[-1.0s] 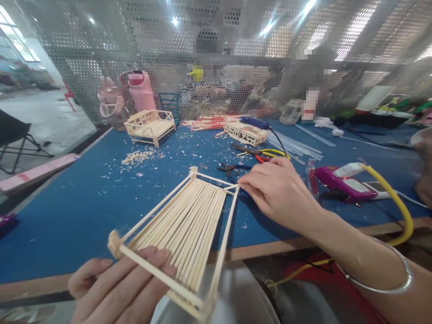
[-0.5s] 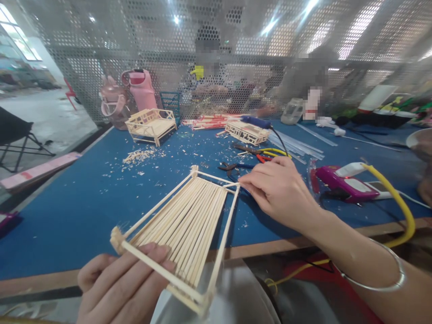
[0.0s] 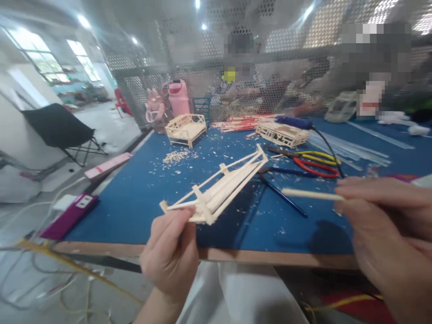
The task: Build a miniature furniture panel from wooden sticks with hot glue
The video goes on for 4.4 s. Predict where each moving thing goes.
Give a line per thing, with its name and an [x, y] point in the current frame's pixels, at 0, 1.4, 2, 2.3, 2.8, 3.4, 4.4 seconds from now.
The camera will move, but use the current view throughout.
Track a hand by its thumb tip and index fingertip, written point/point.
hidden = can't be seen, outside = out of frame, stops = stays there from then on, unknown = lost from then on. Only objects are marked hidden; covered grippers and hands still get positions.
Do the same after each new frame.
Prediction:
slatted wooden stick panel: [217, 191] [219, 197] [224, 202] [224, 203] [214, 190] [231, 205] [232, 204]
short wooden stick: hidden [270, 226] [271, 244] [277, 247] [292, 198] [226, 133] [203, 160]
left hand: [186, 218]/[194, 212] [191, 226]/[206, 227] [193, 233]/[215, 232] [197, 232]/[215, 231] [184, 210]/[194, 206] [194, 172]/[197, 177] [194, 173]/[200, 178]

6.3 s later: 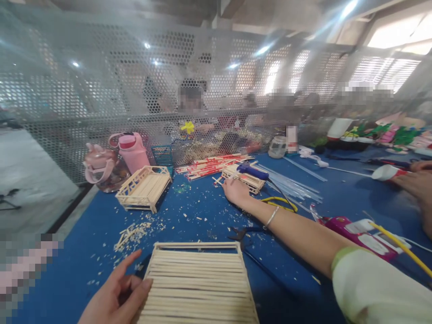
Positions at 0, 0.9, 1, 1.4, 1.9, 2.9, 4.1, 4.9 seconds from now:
slatted wooden stick panel: [199, 286] [208, 305] stops
short wooden stick: [219, 181] hidden hidden hidden hidden hidden hidden [219, 194]
long wooden stick: hidden hidden hidden hidden [174, 167] outside [231, 262] [206, 263]
long wooden stick: hidden hidden hidden hidden [175, 162] outside [223, 244] [209, 239]
left hand: [150, 273]/[139, 253] [160, 286]/[146, 255] [160, 286]/[146, 255] [151, 283]/[133, 250] [120, 256]/[121, 250] unknown
right hand: [221, 190]/[224, 185] [195, 177]/[197, 171] [195, 177]/[197, 171] [199, 175]/[201, 169] [181, 183]/[172, 178] unknown

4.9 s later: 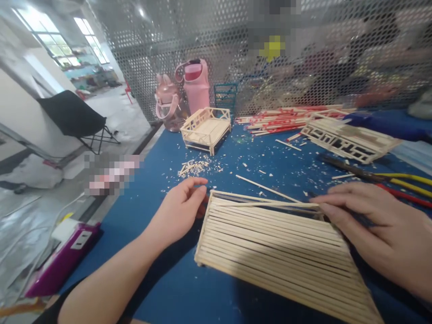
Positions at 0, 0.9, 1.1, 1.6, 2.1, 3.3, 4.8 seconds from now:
slatted wooden stick panel: [277, 248] [253, 246] [239, 237] [207, 210] [227, 246] [267, 231] [265, 226]
long wooden stick: [267, 205] [272, 187] [274, 229] [301, 161] [386, 119] [279, 268] [277, 261]
left hand: [207, 185]/[209, 184] [246, 304]/[216, 250] [229, 259]/[200, 223] [194, 208]/[186, 214] [231, 212]/[212, 219] [209, 278]/[200, 249] unknown
right hand: [323, 205]/[312, 207] [322, 215]/[316, 217] [327, 253]/[321, 247] [315, 198]/[325, 208] [400, 153]/[394, 169] [348, 272]/[340, 273] outside

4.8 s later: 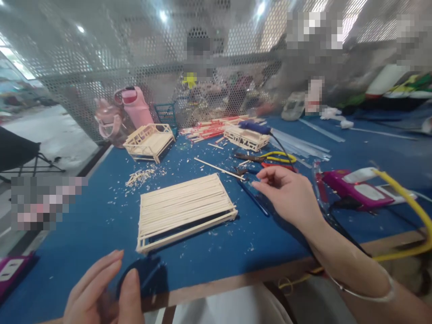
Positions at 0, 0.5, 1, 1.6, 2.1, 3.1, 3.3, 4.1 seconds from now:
long wooden stick: [189, 229] [189, 229] [189, 229] [189, 229] [189, 229] [189, 229] [189, 229] [226, 195]
blue-handled cutting pliers: [251, 183] [251, 183] [251, 177] [316, 164] [338, 246] [252, 186] [248, 186] [269, 198]
right hand: [255, 181]/[258, 180] [260, 180]/[258, 170] [268, 171]/[263, 176] [339, 190]/[329, 192] [373, 280]/[305, 214] [236, 204]/[243, 200] [232, 204]/[239, 198] [263, 228]/[249, 198]

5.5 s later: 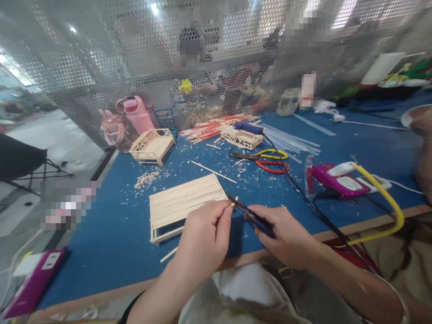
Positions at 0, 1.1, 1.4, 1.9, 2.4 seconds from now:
long wooden stick: [199, 230] [193, 246] [204, 223] [198, 223] [197, 221]
blue-handled cutting pliers: [251, 216] [251, 187] stops
left hand: [230, 206]/[238, 223] [204, 249]/[208, 247] [143, 248]/[144, 240] [155, 228]/[150, 221] [162, 224]/[149, 214]
right hand: [257, 232]/[249, 230] [230, 226]/[230, 229] [229, 209]/[232, 211] [226, 209]/[226, 212] [233, 204]/[232, 208]

